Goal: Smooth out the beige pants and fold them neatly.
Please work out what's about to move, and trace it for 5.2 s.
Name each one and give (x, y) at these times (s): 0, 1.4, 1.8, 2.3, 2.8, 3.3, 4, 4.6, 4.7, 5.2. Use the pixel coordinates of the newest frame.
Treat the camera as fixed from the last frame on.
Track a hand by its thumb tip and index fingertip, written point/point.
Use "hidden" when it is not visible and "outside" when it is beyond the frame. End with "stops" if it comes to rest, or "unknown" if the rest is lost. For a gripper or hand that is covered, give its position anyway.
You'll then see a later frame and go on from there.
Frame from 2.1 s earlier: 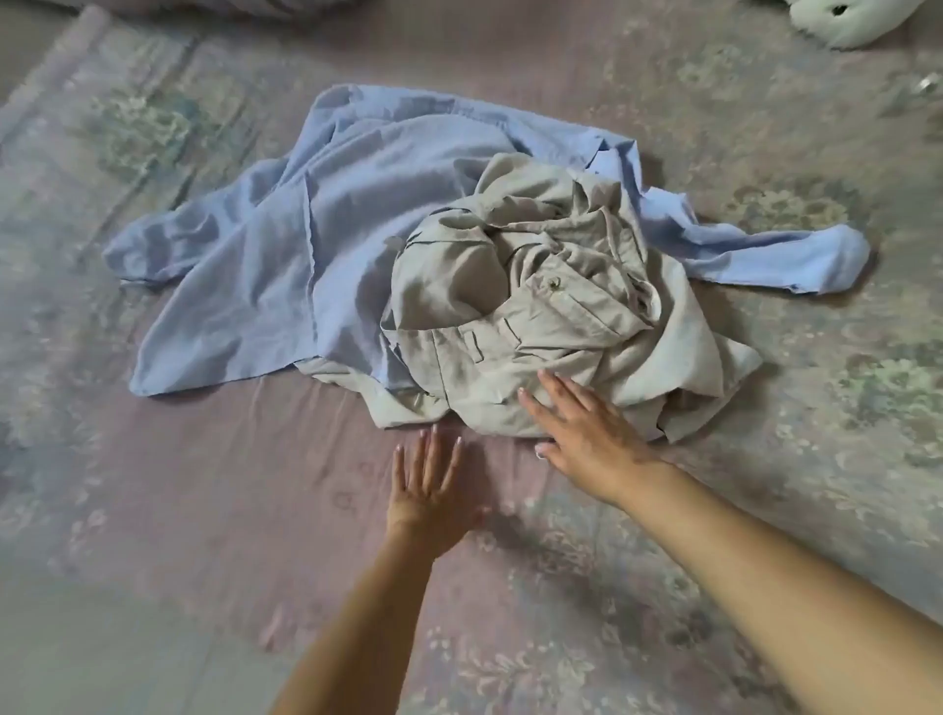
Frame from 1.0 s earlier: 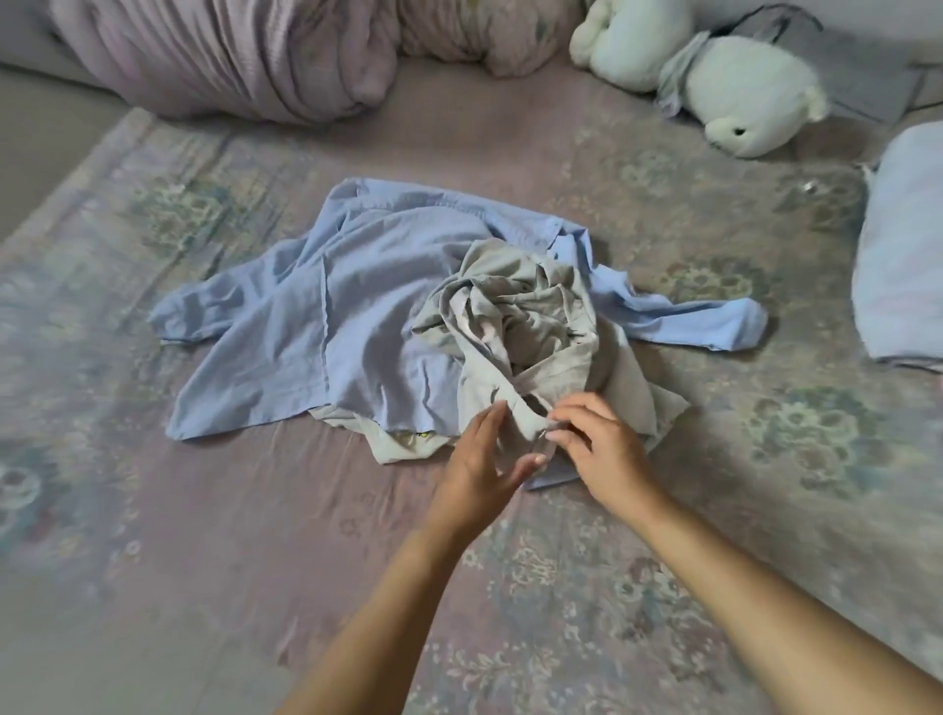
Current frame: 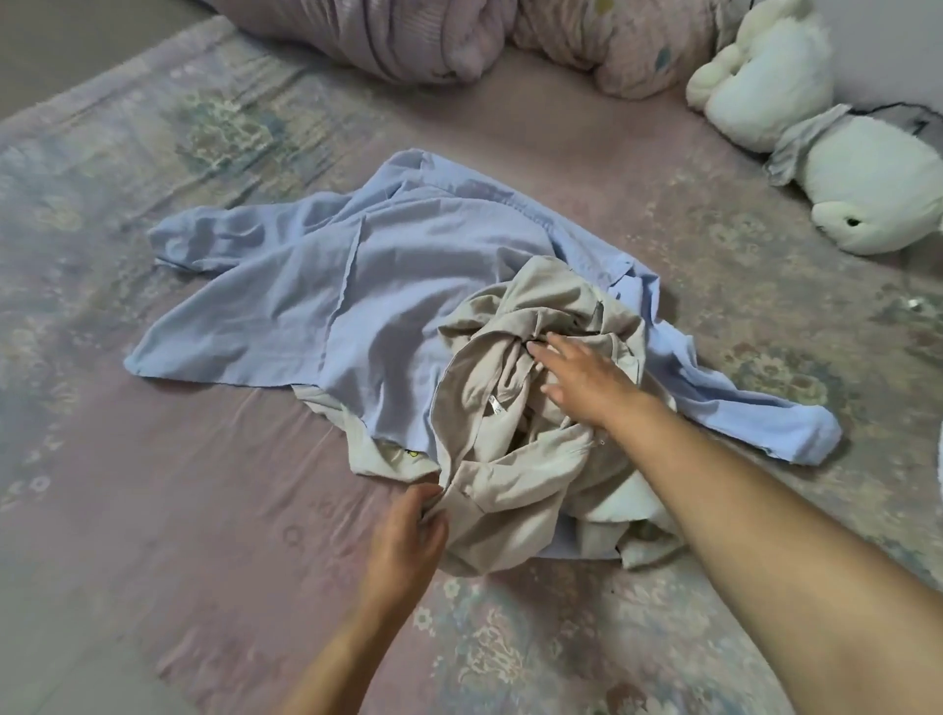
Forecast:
beige pants: (530, 405) outside hidden hidden hidden hidden hidden hidden hidden hidden
left hand: (437, 511)/(444, 486) outside unknown

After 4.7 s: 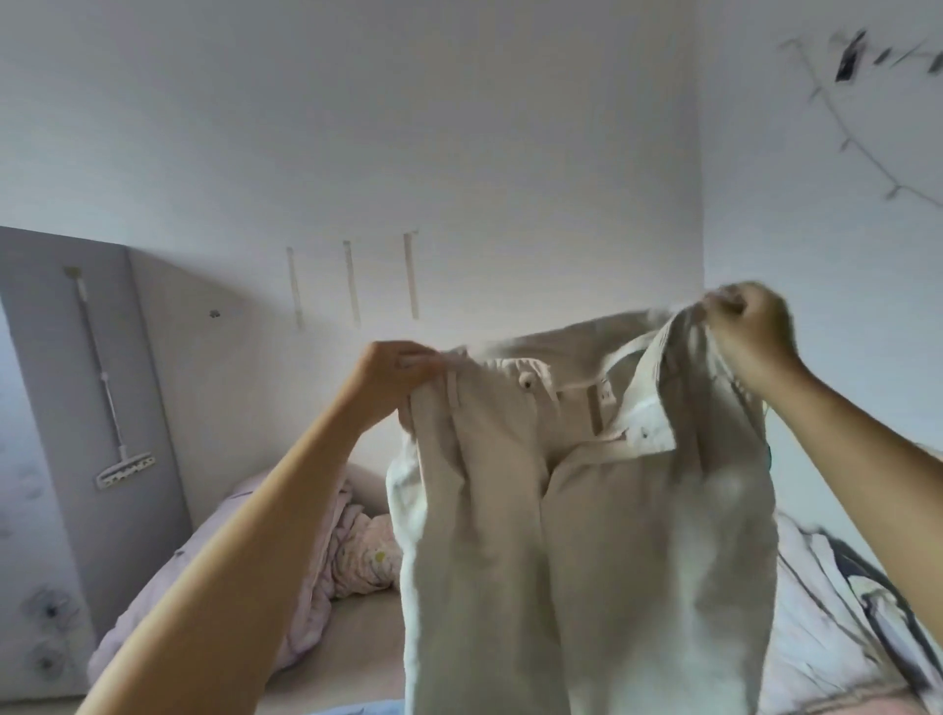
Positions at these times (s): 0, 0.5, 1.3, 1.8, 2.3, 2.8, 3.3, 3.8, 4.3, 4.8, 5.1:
beige pants: (589, 531) (566, 605) outside outside outside outside outside outside outside outside outside
left hand: (448, 366)/(435, 368) (408, 372)/(381, 372) (368, 369)/(292, 356) (523, 526)/(502, 529) (554, 669)/(533, 668) (533, 684)/(532, 671) outside outside outside outside outside
right hand: (707, 296)/(714, 321) (699, 316)/(694, 338) (759, 314)/(805, 315) (704, 497)/(718, 498) (689, 659)/(686, 662) (664, 685)/(659, 670) outside outside outside outside outside

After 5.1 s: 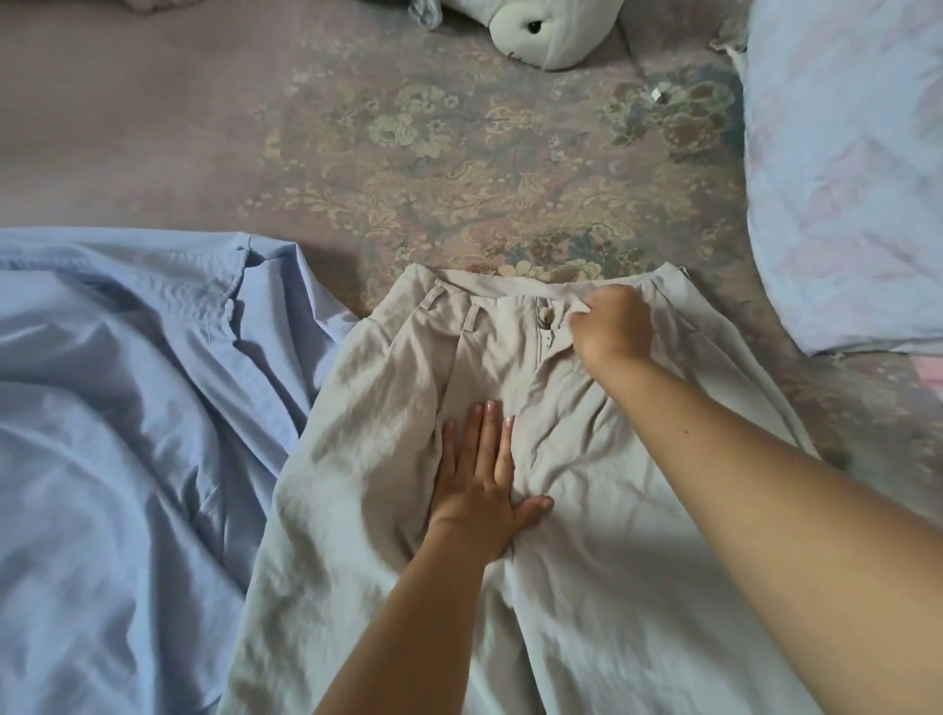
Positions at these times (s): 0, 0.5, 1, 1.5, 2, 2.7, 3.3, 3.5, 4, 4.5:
beige pants: (545, 553) (560, 583) (566, 594) (569, 607) (560, 611) (555, 593) (539, 538) (568, 489) (555, 537) (559, 664)
left hand: (552, 494)/(503, 412) (593, 347)/(571, 318) (588, 351)/(578, 354) (595, 369)/(591, 379) (605, 363)/(591, 378) (519, 329)/(520, 322) (437, 285)/(425, 286) (389, 207)/(383, 209) (520, 375)/(512, 322) outside
right hand: (583, 317)/(582, 322) (598, 398)/(608, 419) (600, 415)/(607, 428) (613, 395)/(618, 387) (608, 390)/(602, 398) (637, 367)/(636, 359) (683, 310)/(710, 317) (763, 259)/(778, 257) (620, 350)/(637, 308) outside

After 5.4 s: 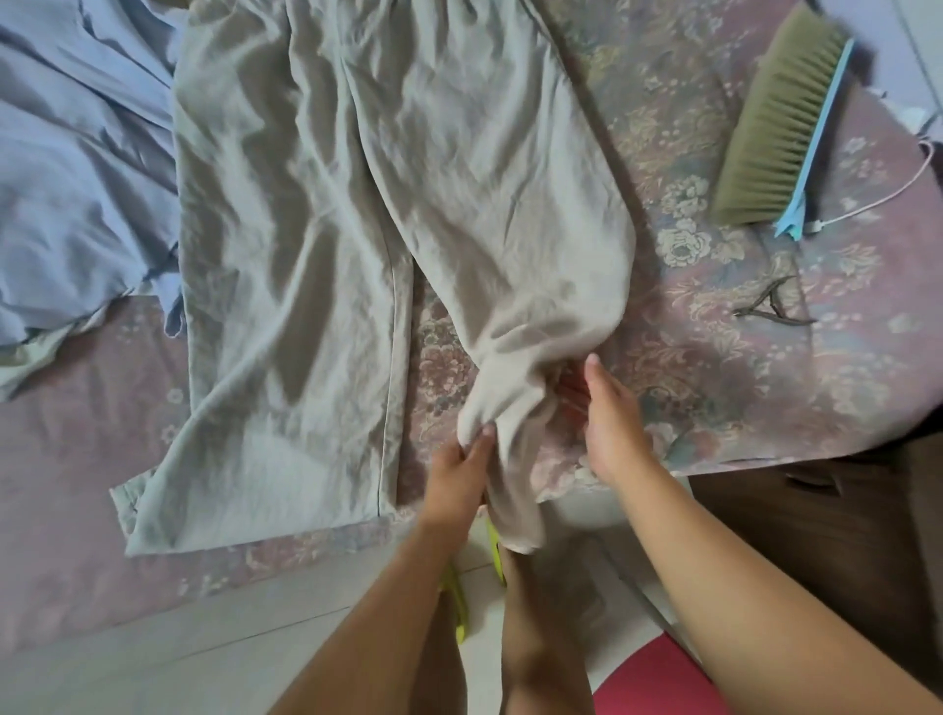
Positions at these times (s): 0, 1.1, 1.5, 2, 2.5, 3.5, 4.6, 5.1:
beige pants: (390, 243) (424, 273) (420, 271) (427, 281) (419, 290) (388, 196) (388, 195) (384, 185)
left hand: (493, 432)/(508, 439) (539, 526)/(502, 506) (522, 563)/(522, 538) (557, 627)/(549, 591) (591, 655)/(592, 628) (451, 313)/(437, 315) (417, 241)/(417, 254) (400, 221)/(374, 206)
right hand: (581, 359)/(568, 372) (604, 471)/(609, 452) (686, 440)/(652, 433) (819, 500)/(820, 480) (915, 531)/(890, 523) (648, 244)/(652, 251) (606, 161)/(615, 162) (589, 145)/(600, 122)

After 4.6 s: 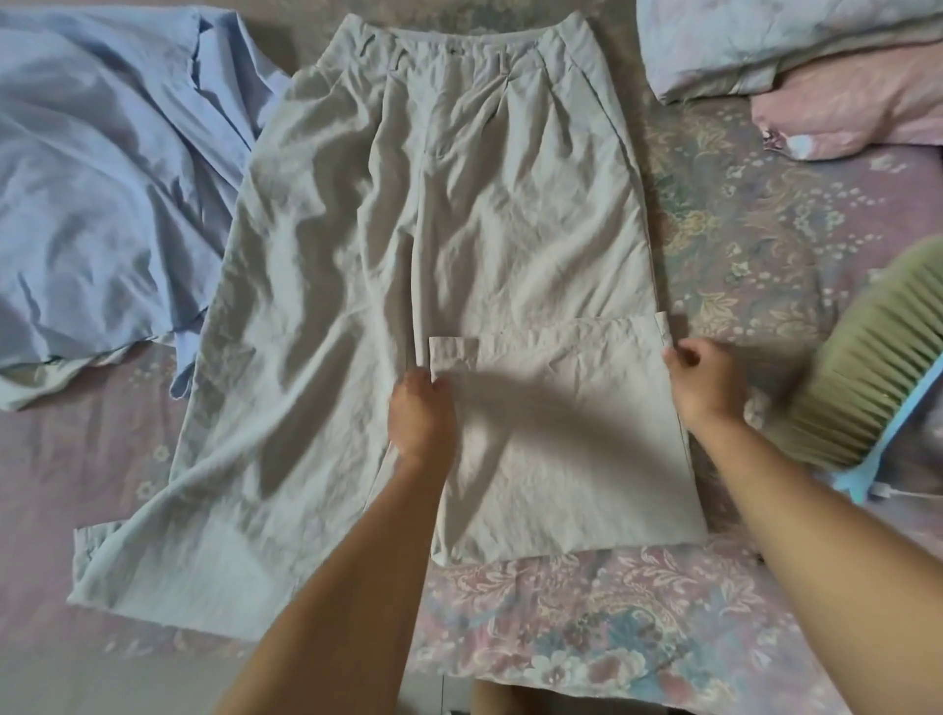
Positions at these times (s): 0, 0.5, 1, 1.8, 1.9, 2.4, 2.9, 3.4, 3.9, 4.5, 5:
beige pants: (420, 317) (419, 306) (416, 313) (294, 363) (302, 352) (336, 338) (217, 448) (155, 571) (191, 470) (373, 309) (399, 309)
left hand: (433, 376)/(432, 384) (422, 350)/(402, 324) (290, 539)/(293, 477) (95, 463)/(114, 432) (130, 485)/(144, 448) (144, 482)/(159, 472) outside outside outside (206, 333)/(212, 285) (190, 425)/(183, 381)
right hand: (662, 344)/(673, 342) (647, 321)/(668, 298) (389, 557)/(384, 506) (310, 491)/(308, 460) (286, 498)/(275, 459) (310, 550)/(282, 523) outside outside outside (392, 386)/(421, 365) (314, 512)/(359, 483)

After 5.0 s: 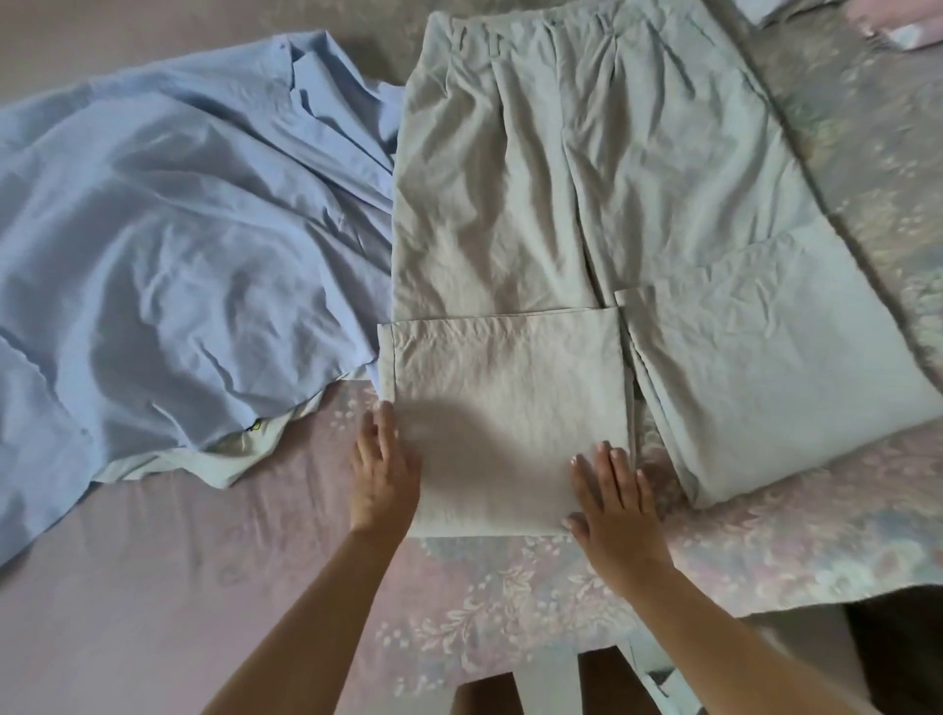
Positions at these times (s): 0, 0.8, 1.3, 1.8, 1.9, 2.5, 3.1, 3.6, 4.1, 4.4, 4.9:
beige pants: (597, 280) (657, 267) (790, 221) (710, 244) (718, 242) (758, 241) (761, 234) (771, 236) (760, 242) (755, 243) (712, 253)
left hand: (414, 450)/(387, 410) (597, 418)/(573, 353) outside/(916, 257) (749, 487)/(757, 428) (729, 485)/(743, 435) (773, 453)/(771, 431) (724, 427)/(712, 405) (645, 368)/(631, 327) (662, 336)/(674, 348) (663, 332)/(659, 322) (642, 323)/(653, 331)
right hand: (571, 497)/(582, 463) (619, 434)/(599, 413) outside/(927, 306) (933, 384)/(922, 353) (942, 396)/(940, 369) (941, 391)/(936, 367) (900, 265)/(892, 297) outside (851, 428)/(814, 401) (801, 472)/(764, 441) (797, 259)/(797, 252)

